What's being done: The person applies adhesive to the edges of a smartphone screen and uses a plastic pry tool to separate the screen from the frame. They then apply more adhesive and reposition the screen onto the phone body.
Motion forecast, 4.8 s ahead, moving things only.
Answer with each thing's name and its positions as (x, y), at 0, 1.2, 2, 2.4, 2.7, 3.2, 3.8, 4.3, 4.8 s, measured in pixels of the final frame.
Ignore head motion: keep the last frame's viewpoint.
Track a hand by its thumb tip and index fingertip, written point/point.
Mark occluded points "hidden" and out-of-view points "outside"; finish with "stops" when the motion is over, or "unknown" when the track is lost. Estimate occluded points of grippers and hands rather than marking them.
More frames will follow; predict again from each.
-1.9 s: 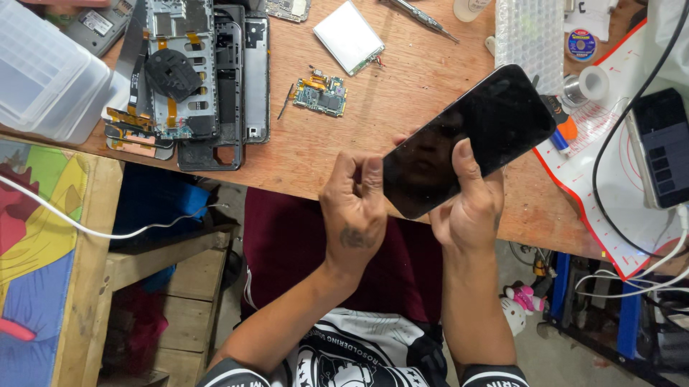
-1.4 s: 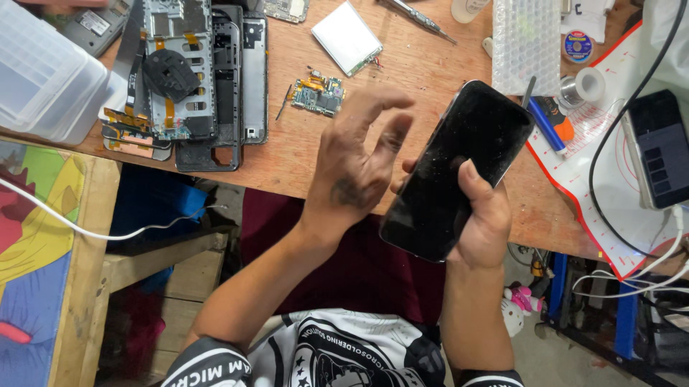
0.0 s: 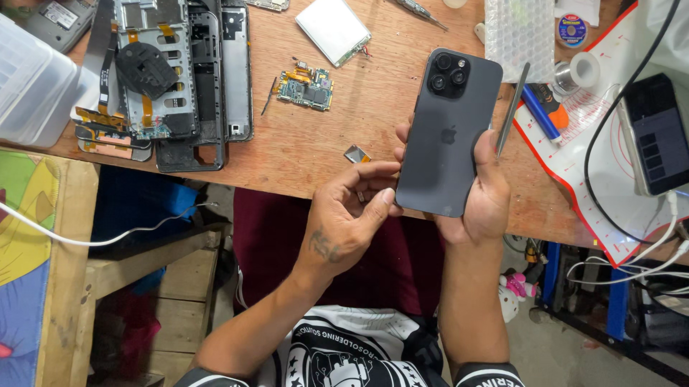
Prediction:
dark gray iPhone: (448, 133) (456, 133) (431, 141) (429, 140) (428, 140) (424, 144) (426, 146) (423, 152) (422, 151)
left hand: (391, 193)/(399, 168) (433, 208)/(403, 137) (390, 199)/(402, 167) (390, 202)/(399, 169) (390, 206)/(399, 175) (395, 215)/(400, 185) (392, 207)/(398, 194) (387, 209)/(394, 195) (390, 208)/(392, 199)
right hand: (497, 134)/(431, 113) (499, 150)/(450, 110) (469, 143)/(416, 123) (466, 141)/(412, 124) (464, 141)/(410, 125) (457, 146)/(409, 135) (457, 146)/(408, 135) (455, 154)/(408, 139) (447, 153)/(406, 141)

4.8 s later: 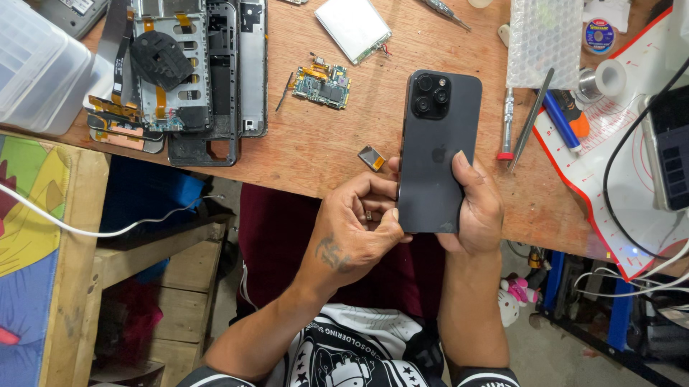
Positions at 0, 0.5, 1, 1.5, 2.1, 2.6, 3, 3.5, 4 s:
dark gray iPhone: (439, 152) (439, 150) (435, 151) (433, 151) (442, 152) (442, 153) (448, 157) (451, 155) (441, 167)
left hand: (403, 210)/(405, 201) (402, 205)/(404, 198) (400, 201)/(406, 197) (402, 196)/(408, 191) (392, 194)/(407, 182) (392, 196)/(407, 186) (407, 207)/(404, 161) (427, 244)/(430, 177) (401, 231)/(424, 184)
right hand: (465, 155)/(422, 139) (463, 154)/(421, 140) (462, 155)/(420, 141) (463, 156)/(421, 135) (493, 172)/(426, 136) (494, 188)/(428, 139) (468, 201)/(436, 137) (429, 210)/(480, 115) (443, 180)/(476, 117)

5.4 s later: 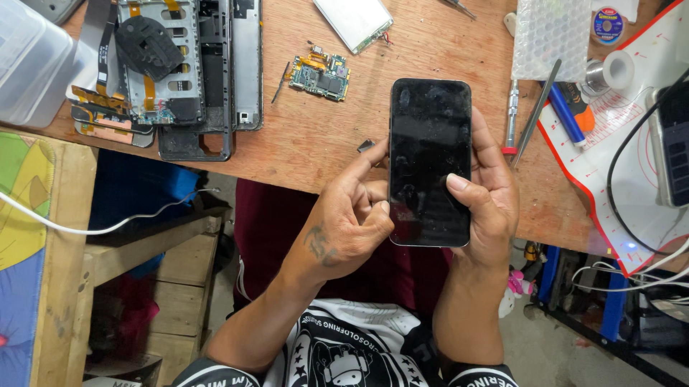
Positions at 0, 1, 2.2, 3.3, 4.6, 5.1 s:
dark gray iPhone: (431, 162) (430, 155) (419, 173) (377, 120) (375, 123) (370, 125)
small thin gray pry blade: hidden hidden (462, 108) (465, 105) (435, 91) (432, 95)
left hand: (388, 209)/(393, 136) (380, 211)/(388, 132) (383, 185)/(388, 147) (359, 121)/(368, 113) (389, 150)/(388, 126) (387, 154)/(385, 136)
right hand: (452, 182)/(465, 109) (447, 178)/(471, 106) (434, 199)/(465, 122) (457, 120)/(483, 117) (434, 107)/(446, 88) (429, 109)/(440, 95)

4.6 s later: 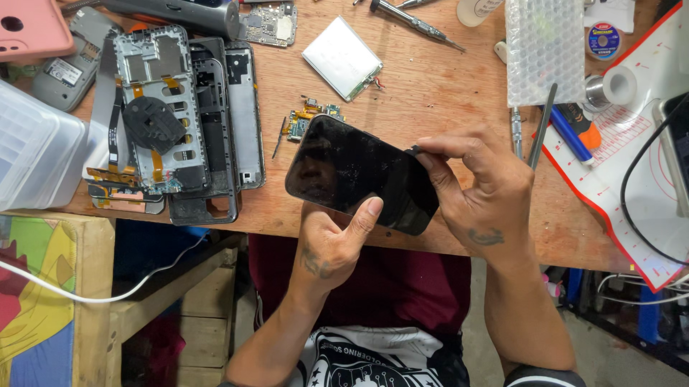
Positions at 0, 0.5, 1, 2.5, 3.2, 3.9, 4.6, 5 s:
dark gray iPhone: (364, 175) (360, 176) (356, 179) (358, 181) (352, 182) (357, 188) stops
small thin gray pry blade: (413, 151) (411, 154) (410, 156) (412, 160) (401, 162) (413, 176) stops
left hand: (379, 201)/(377, 175) (379, 203)/(376, 183) (377, 211)/(374, 198) (372, 208)/(366, 188) (371, 207)/(369, 190) (368, 213)/(366, 211) (368, 219)/(363, 203) (367, 214)/(364, 211)
right hand: (419, 156)/(427, 141) (415, 157)/(422, 148) (414, 160)/(419, 155) (418, 169)/(432, 156) (406, 165)/(418, 163) (418, 175)/(424, 168) (415, 180)/(419, 185) (415, 178)/(420, 171)

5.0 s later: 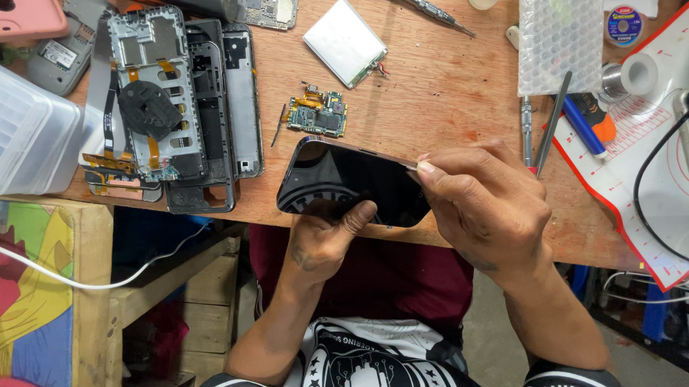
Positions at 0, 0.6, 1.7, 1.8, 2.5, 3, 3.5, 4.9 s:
dark gray iPhone: (355, 182) (353, 184) (345, 184) (346, 185) (349, 184) (351, 186) (354, 186) (389, 175)
small thin gray pry blade: (412, 171) (402, 172) (381, 165) (384, 165) (389, 160) (391, 168) (390, 162) (514, 223)
left hand: (370, 208)/(367, 205) (367, 202)/(368, 195) (361, 192)/(364, 169) (363, 191)/(365, 170) (366, 195)/(370, 179) (370, 198)/(371, 188) (367, 196)/(367, 169) (334, 185)/(357, 152)
right hand: (420, 173)/(425, 167) (417, 176)/(418, 163) (393, 172)/(395, 168) (395, 171)/(397, 167) (394, 165)/(401, 160) (396, 171)/(407, 180) (406, 174)/(408, 166) (516, 229)/(510, 222)

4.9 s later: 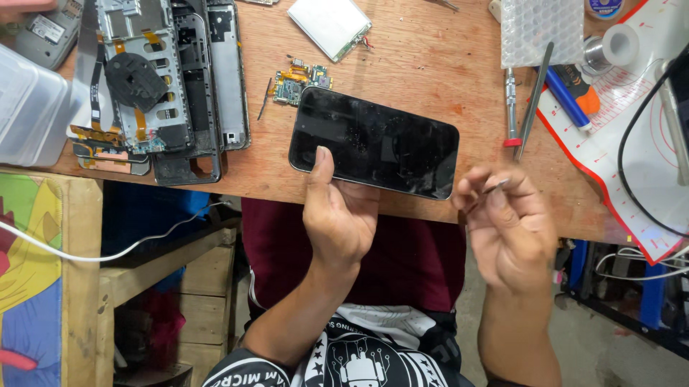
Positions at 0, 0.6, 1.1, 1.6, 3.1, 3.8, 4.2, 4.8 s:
dark gray iPhone: (374, 143) (420, 164) (420, 175) (398, 158) (380, 163) (380, 171) (377, 171) (381, 176)
small thin gray pry blade: (496, 187) (485, 115) (513, 104) (440, 130) (418, 136) (418, 141) (419, 148) (421, 150)
left hand: (319, 153)/(343, 122) (317, 201)/(380, 168) (406, 155)/(414, 140) (377, 151)/(381, 131) (366, 162)/(378, 143) (358, 162)/(365, 146) (378, 175)/(366, 148) (356, 160)/(357, 143)
right hand: (498, 193)/(492, 186) (492, 120)/(489, 118) (515, 102)/(511, 101) (448, 140)/(456, 125) (429, 145)/(432, 135) (426, 152)/(429, 140) (427, 155)/(433, 146) (429, 159)/(435, 147)

